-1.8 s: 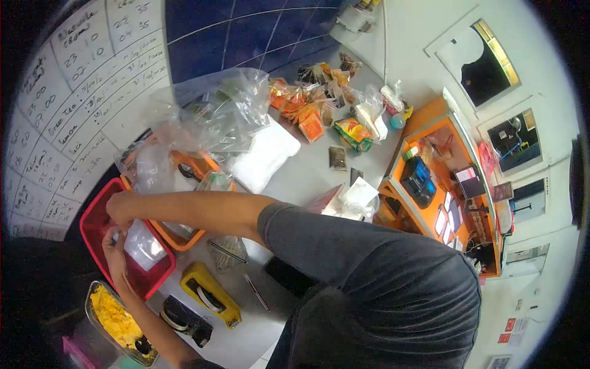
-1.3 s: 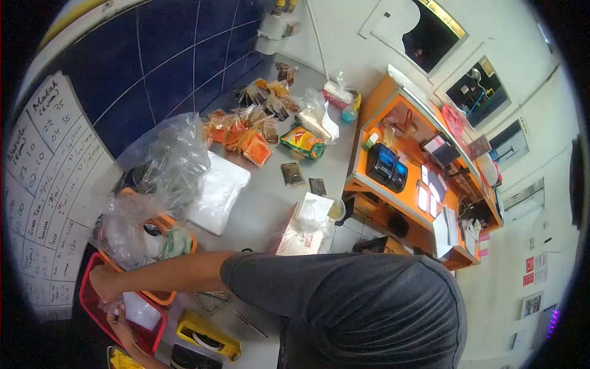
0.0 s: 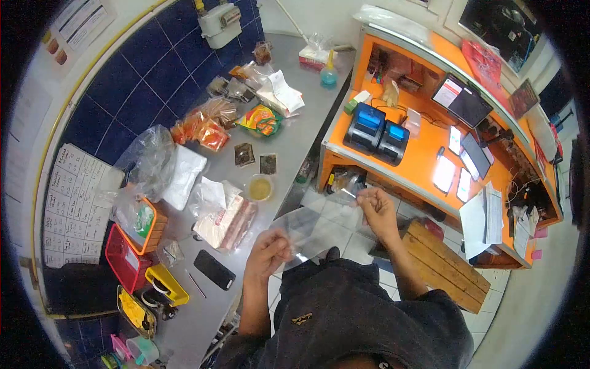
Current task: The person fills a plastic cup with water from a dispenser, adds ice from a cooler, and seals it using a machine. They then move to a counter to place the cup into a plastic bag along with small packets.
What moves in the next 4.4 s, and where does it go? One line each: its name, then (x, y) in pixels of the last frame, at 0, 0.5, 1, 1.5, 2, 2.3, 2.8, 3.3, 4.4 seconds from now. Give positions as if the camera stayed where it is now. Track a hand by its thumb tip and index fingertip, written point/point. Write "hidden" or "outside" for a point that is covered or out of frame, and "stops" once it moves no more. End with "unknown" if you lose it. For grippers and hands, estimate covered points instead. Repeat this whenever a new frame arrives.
small clear plastic bag: (318, 226) (346, 248) (351, 241) (363, 232) (358, 242) (360, 235) (360, 230) (360, 229) (357, 236)
left hand: (281, 236)/(285, 239) (351, 231)/(349, 236) (357, 231)/(348, 238) (354, 233)/(347, 234) (353, 232)/(345, 233) (350, 231)/(347, 229) (350, 224)/(344, 224) (346, 225)/(347, 221) (351, 225)/(347, 221)
right hand: (358, 199)/(358, 194) (354, 238)/(354, 236) (361, 238)/(360, 237) (371, 235)/(374, 224) (369, 240)/(372, 235) (368, 239)/(376, 239) (371, 229)/(377, 228) (368, 229)/(374, 222) (372, 222)/(375, 220)

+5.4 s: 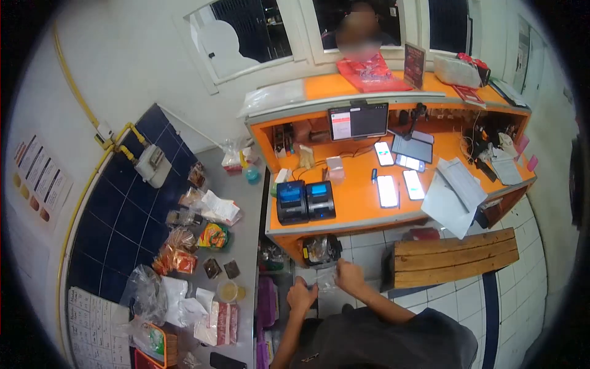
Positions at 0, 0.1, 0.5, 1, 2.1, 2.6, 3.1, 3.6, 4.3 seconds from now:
small clear plastic bag: (326, 280) (327, 281) (326, 280) (327, 282) (330, 282) (329, 283) (322, 280) (251, 263) (237, 278)
left hand: (314, 283)/(305, 283) (314, 285)/(307, 285) (315, 285)/(306, 280) (316, 286)/(314, 280) (316, 287)/(316, 282) (316, 288)/(315, 283) (299, 286)/(295, 285) (234, 295)/(216, 277) (238, 288)/(218, 290)
right hand: (335, 271)/(341, 266) (335, 271)/(342, 266) (335, 272)/(342, 270) (339, 272)/(340, 270) (343, 270)/(341, 265) (343, 270)/(341, 266) (339, 273)/(336, 269) (254, 244)/(253, 243) (242, 281)/(242, 282)

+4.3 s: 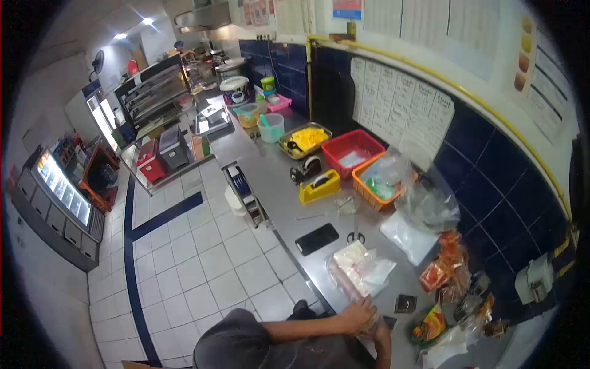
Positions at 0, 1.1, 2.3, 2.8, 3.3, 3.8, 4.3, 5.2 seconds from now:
small clear plastic bag: (372, 325) (353, 324) (206, 283) (171, 293) (156, 307) (195, 297) (221, 313) (203, 297)
sealed plastic cup of yellowish liquid: (371, 325) (352, 323) (203, 286) (171, 297) (148, 313) (193, 299) (217, 317) (197, 302)
left hand: (359, 325)/(375, 306) (337, 305)/(336, 313) (207, 283)/(209, 277) (152, 285)/(148, 277) (140, 286)/(136, 278) (192, 293)/(191, 290) (214, 315)/(209, 307) (195, 301)/(194, 287)
right hand: (370, 321)/(372, 318) (372, 315)/(370, 321) (202, 283)/(202, 271) (183, 295)/(182, 288) (169, 305)/(162, 298) (196, 299)/(199, 295) (224, 306)/(226, 310) (207, 296)/(210, 294)

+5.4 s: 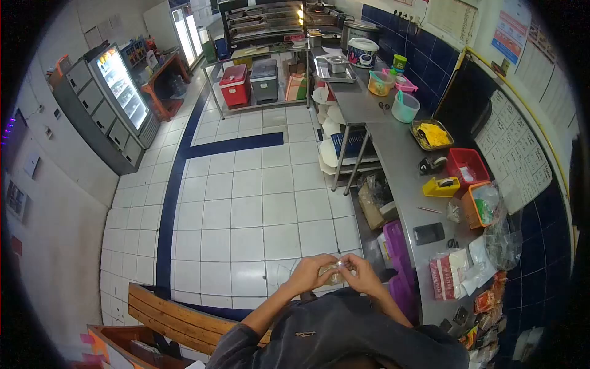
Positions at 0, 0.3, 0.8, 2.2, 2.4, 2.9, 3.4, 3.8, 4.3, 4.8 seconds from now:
small clear plastic bag: (336, 271) (340, 262) (383, 259) (468, 281) (469, 279) (472, 284) (493, 302) (499, 277) (489, 262) (489, 262)
sealed plastic cup of yellowish liquid: (334, 276) (338, 266) (381, 263) (469, 278) (469, 276) (472, 282) (493, 301) (499, 277) (489, 262) (489, 262)
left hand: (335, 269)/(337, 257) (337, 262)/(339, 256) (379, 257)/(384, 253) (462, 283)/(468, 283) (462, 279)/(468, 279) (465, 285)/(470, 286) (475, 269)/(484, 272) (484, 266)/(489, 268) (487, 257)/(490, 257) (487, 261)/(489, 257)
right hand: (340, 266)/(341, 261) (342, 263)/(343, 258) (392, 257)/(390, 253) (467, 289)/(465, 289) (471, 287)/(470, 285) (472, 290)/(471, 290) (504, 306)/(497, 307) (500, 282)/(503, 282) (489, 266)/(491, 266) (486, 264)/(491, 262)

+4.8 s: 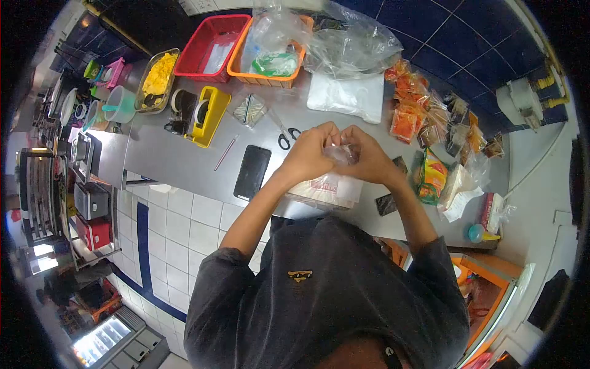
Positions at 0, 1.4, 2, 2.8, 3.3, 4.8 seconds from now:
left hand: (335, 150)/(332, 141) (252, 100)/(250, 100) (296, 130)/(295, 129) (338, 160)/(335, 157) (343, 156)/(344, 153) (354, 146)/(357, 141)
right hand: (336, 160)/(342, 144) (343, 146)/(347, 140) (356, 137)/(347, 137) (357, 143)/(348, 140) (356, 141)/(349, 139) (371, 135)/(370, 131)

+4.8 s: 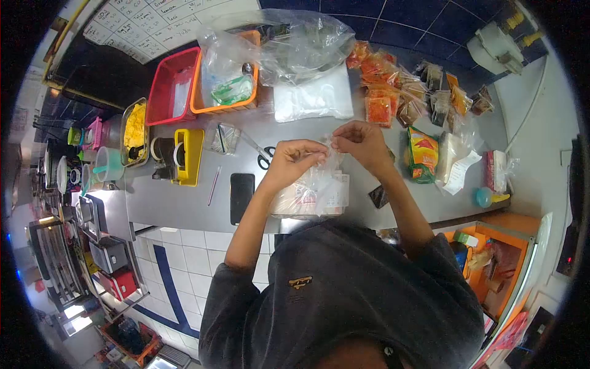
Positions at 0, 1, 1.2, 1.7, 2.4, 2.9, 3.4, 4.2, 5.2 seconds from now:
small clear plastic bag: (317, 148) (317, 148) (317, 148) (317, 148) (317, 148) (317, 148) (317, 148) (501, 153) hidden
sealed plastic cup of yellowish liquid: (317, 148) (317, 148) (317, 148) (317, 148) (317, 148) (317, 148) (317, 148) (500, 153) hidden
red and white food box in a plastic bag with receipt: (312, 193) (312, 193) (312, 193) (312, 193) (312, 193) (312, 193) (323, 197) (492, 192) (488, 161)
left hand: (321, 155)/(324, 148) (329, 147)/(329, 150) (330, 147)/(330, 150) (332, 147)/(332, 149) (331, 151)/(328, 152) (328, 150)/(324, 153) (325, 165)/(320, 162) (484, 188)/(496, 163) (302, 124)/(301, 117)
right hand: (337, 138)/(336, 134) (340, 137)/(338, 132) (340, 138)/(339, 133) (342, 143)/(342, 134) (339, 142)/(340, 135) (338, 137)/(337, 129) (335, 162)/(339, 169) (540, 174)/(536, 166) (506, 135)/(508, 141)

